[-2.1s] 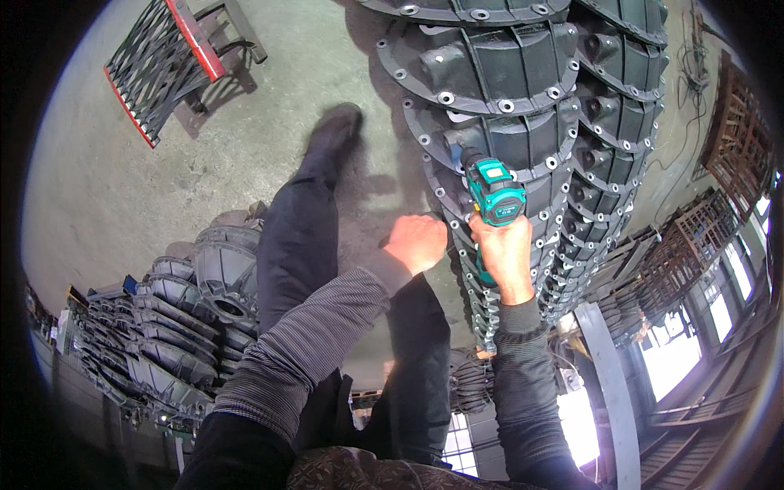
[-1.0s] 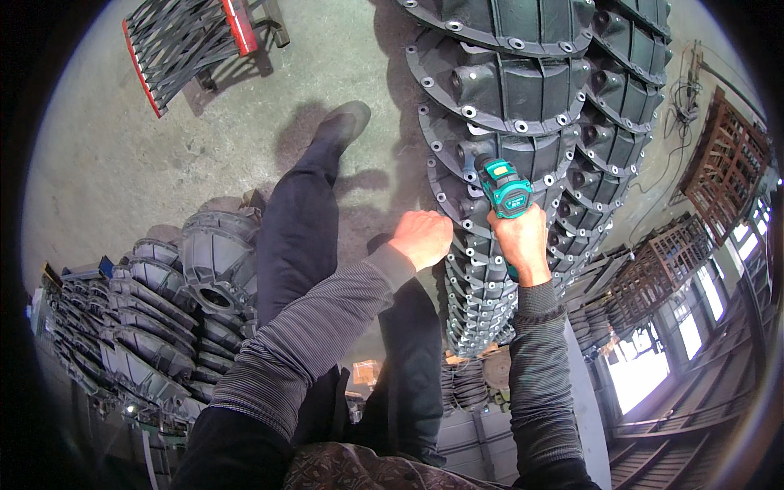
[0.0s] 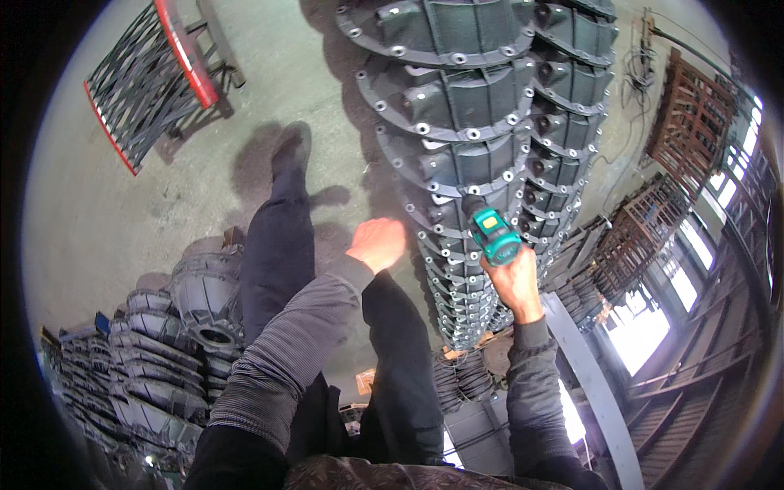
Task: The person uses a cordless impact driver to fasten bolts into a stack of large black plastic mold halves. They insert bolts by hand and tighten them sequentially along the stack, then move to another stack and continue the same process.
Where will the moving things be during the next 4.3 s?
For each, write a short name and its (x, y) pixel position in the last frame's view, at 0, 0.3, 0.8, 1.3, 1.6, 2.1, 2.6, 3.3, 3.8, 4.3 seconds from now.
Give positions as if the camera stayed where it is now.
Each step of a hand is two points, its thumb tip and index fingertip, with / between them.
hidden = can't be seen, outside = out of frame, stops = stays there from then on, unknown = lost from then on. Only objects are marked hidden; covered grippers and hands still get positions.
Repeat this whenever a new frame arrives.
teal cordless driver: (492, 234) (562, 185) (557, 168) (559, 162) (558, 162) (555, 162) (541, 156) (562, 111) (566, 110) (569, 109)
left hand: (398, 240)/(388, 242) (384, 219)/(377, 220) (411, 195)/(401, 194) (424, 197)/(413, 198) (422, 200)/(411, 201) (417, 204)/(406, 203) (417, 208)/(405, 208) (378, 180)/(368, 181) (413, 144)/(401, 147) (418, 146)/(406, 148)
right hand: (486, 253)/(491, 246) (539, 194)/(538, 191) (536, 178)/(535, 174) (544, 178)/(541, 177) (543, 179)/(540, 177) (541, 179)/(538, 177) (531, 176)/(529, 177) (540, 119)/(537, 118) (553, 131)/(553, 128) (555, 128)/(555, 127)

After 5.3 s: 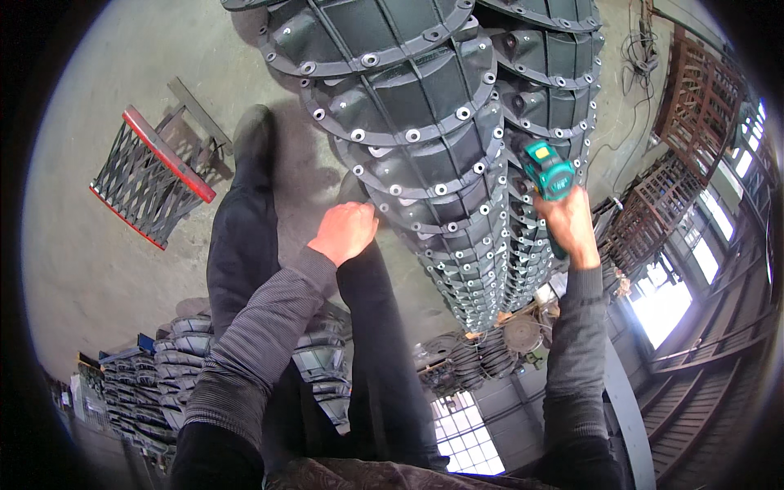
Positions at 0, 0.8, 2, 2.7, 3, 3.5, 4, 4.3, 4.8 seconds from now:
teal cordless driver: (549, 173) (434, 215) (429, 209) (423, 207) (435, 226) (406, 151) (406, 129) (409, 122) (401, 117)
left hand: (373, 222)/(363, 221) (369, 227)/(357, 228) (372, 214)/(361, 218) (371, 217)/(358, 218) (367, 215)/(355, 216) (360, 211)/(354, 216) (362, 204)/(355, 210) (369, 200)/(361, 206) (372, 195)/(365, 204)
right hand: (536, 196)/(537, 198) (415, 237)/(418, 234) (421, 234)/(434, 227) (417, 231)/(432, 224) (423, 252)/(429, 245) (382, 185)/(389, 187) (387, 168)/(393, 168) (398, 162)/(403, 163) (396, 158)/(411, 158)

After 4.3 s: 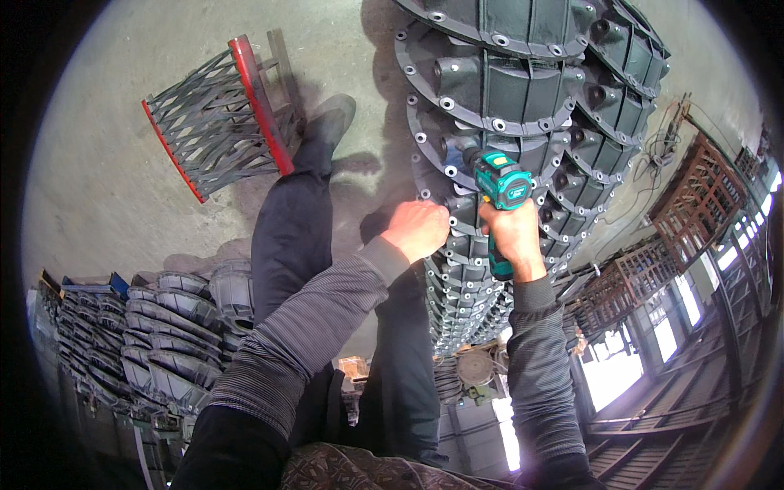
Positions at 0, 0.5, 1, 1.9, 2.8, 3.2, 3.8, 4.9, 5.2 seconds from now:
teal cordless driver: (502, 181) (498, 174) (490, 185) (485, 183) (590, 187) (599, 177) (595, 172) (598, 173) (628, 154)
right hand: (485, 208)/(485, 209) (486, 206)/(493, 208) (487, 205)/(498, 196) (489, 211)/(498, 199) (568, 197)/(565, 195) (578, 194)/(579, 188) (581, 194)/(579, 189) (581, 194)/(582, 187) (603, 167)/(599, 166)

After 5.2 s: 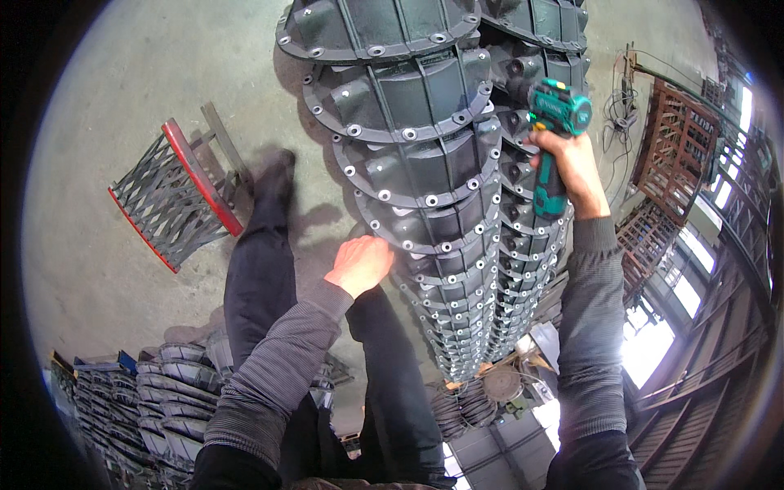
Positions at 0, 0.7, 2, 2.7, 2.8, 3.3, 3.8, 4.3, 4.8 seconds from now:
teal cordless driver: (559, 114) (543, 67) (538, 58) (536, 90) (499, 101) (419, 103) (413, 106) stops
left hand: (388, 255)/(376, 257) (390, 247)/(379, 250) (387, 202)/(383, 208) (370, 199)/(368, 205) (370, 201)/(367, 205) (363, 195)/(362, 200) (361, 185)/(358, 193) (360, 180)/(358, 189) (359, 177)/(356, 186)
right hand: (535, 138)/(533, 138) (527, 96)/(527, 94) (532, 92)/(533, 88) (523, 129)/(521, 117) (484, 142)/(484, 136) (407, 144)/(409, 144) (411, 142)/(420, 137) (407, 147)/(424, 139) (408, 146)/(422, 130)

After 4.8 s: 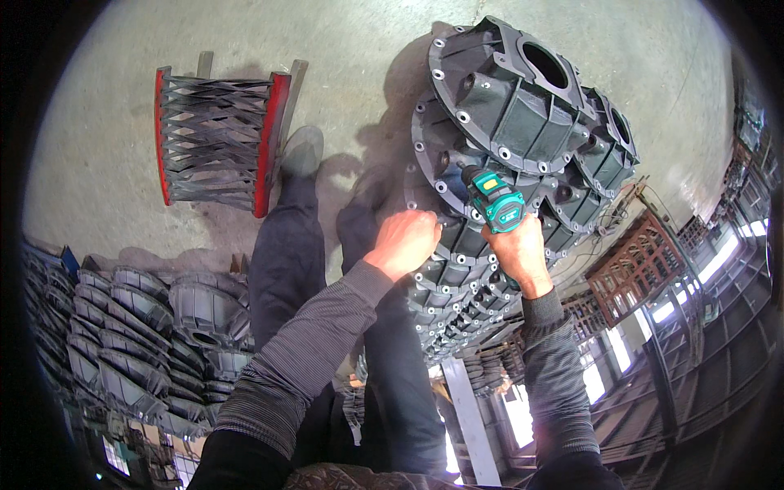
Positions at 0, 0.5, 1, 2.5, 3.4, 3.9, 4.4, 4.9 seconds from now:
teal cordless driver: (496, 201) (514, 238) (618, 197) (625, 160) (624, 159) (634, 148) (564, 111) (561, 100)
right hand: (485, 230)/(495, 220) (506, 261)/(512, 254) (596, 204)/(594, 199) (608, 182)/(611, 176) (611, 184)/(613, 180) (614, 173)/(614, 163) (547, 145)/(550, 135) (546, 138)/(548, 118)

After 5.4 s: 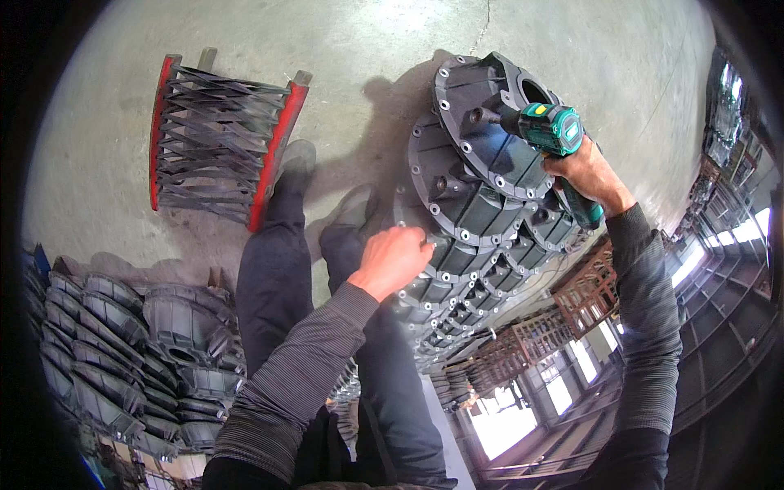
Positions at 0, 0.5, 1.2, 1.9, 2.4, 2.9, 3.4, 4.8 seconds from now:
teal cordless driver: (550, 131) (551, 127) (548, 131) (464, 330) (465, 369) (443, 348) (567, 271) (609, 238)
red folding stool with woven seat: (223, 145) (223, 145) (223, 145) (210, 135) (167, 186) (74, 271) hidden (723, 117)
left hand: (430, 248)/(418, 243) (432, 243)/(420, 243) (432, 245)/(419, 242) (306, 104)/(303, 97) (159, 226)/(156, 218) unknown
right hand: (546, 166)/(549, 151) (550, 163)/(552, 155) (549, 166)/(550, 154) (460, 351)/(464, 353) (451, 389)/(451, 391) (428, 371)/(428, 366) (552, 289)/(535, 293) (625, 223)/(616, 220)

